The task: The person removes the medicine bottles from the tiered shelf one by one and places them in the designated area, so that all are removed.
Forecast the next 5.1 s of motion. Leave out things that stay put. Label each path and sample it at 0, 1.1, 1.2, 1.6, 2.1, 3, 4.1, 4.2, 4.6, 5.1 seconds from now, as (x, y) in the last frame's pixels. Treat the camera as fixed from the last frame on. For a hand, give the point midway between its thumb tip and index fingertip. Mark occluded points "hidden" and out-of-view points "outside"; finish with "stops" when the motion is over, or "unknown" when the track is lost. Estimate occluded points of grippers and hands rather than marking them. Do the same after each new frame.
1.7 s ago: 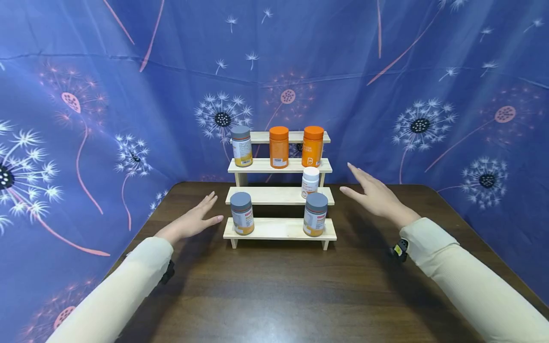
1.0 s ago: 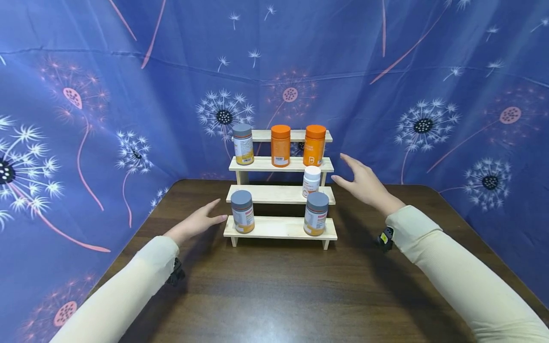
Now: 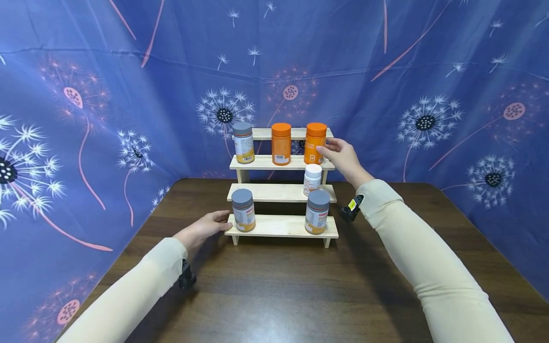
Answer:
orange medicine bottle: (316, 144) (316, 144) (316, 144) (316, 145) (316, 145) (330, 144) (356, 151) (358, 152) (364, 160) (373, 170)
right hand: (328, 141) (321, 146) (322, 146) (322, 146) (322, 147) (336, 145) (363, 152) (365, 153) (371, 160) (381, 171)

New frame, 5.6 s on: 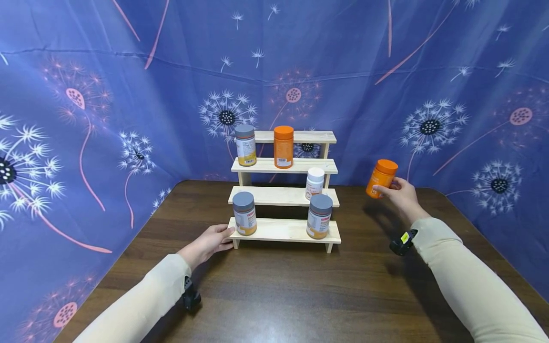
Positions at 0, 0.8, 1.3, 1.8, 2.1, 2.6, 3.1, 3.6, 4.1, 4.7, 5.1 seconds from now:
orange medicine bottle: (381, 179) (392, 190) (393, 195) stops
right hand: (389, 182) (399, 192) (403, 196) (406, 199) (404, 200) (403, 202) (405, 199) (407, 191) (411, 185) (414, 173) (416, 169)

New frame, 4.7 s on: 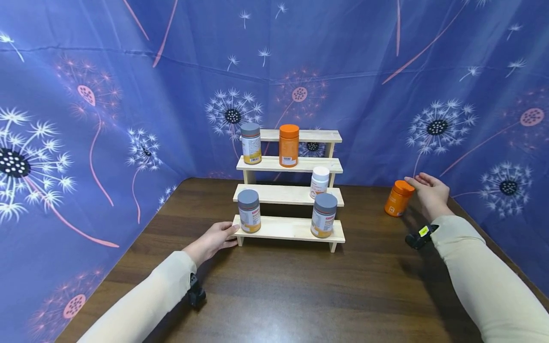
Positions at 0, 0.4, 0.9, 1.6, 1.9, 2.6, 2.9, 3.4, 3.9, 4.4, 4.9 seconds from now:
right hand: (421, 174) (422, 170) (420, 166) (412, 161) (406, 155) (387, 147) (381, 143) (364, 136) (338, 131) (325, 132) (307, 134)

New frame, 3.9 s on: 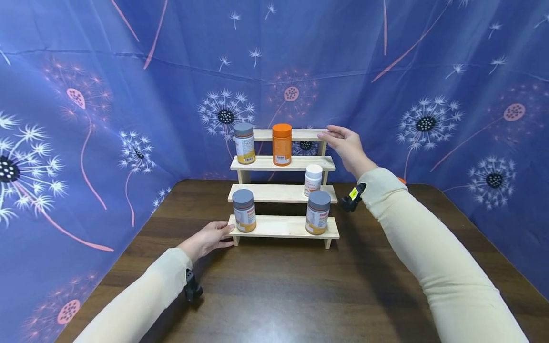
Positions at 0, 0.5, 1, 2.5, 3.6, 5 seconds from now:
orange medicine bottle with barcode: (282, 145) (282, 145) (282, 145) (285, 144) (314, 141) (348, 144)
right hand: (329, 129) (317, 131) (299, 133) (289, 134) (321, 129) (357, 134)

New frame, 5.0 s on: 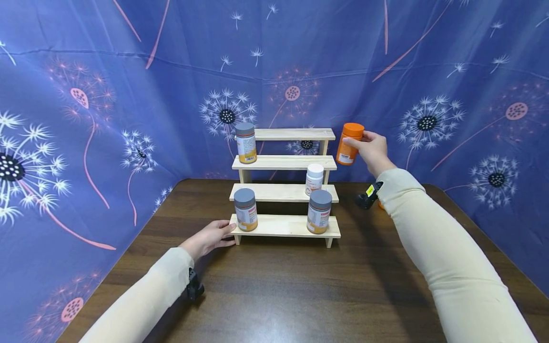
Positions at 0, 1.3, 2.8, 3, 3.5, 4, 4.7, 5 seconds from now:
orange medicine bottle with barcode: (349, 144) (366, 169) (370, 191) stops
right hand: (358, 133) (376, 159) (381, 183) (381, 183) (380, 185) (384, 180) (387, 170) (387, 163)

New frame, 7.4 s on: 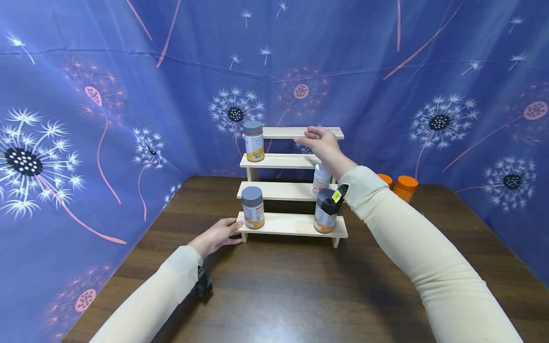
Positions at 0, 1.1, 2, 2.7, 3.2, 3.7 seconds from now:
gray-capped bottle with yellow and white label: (254, 141) (254, 141) (254, 141) (254, 141) (262, 137) (278, 132)
right hand: (308, 132) (281, 134) (258, 135) (260, 137) (266, 132) (284, 127)

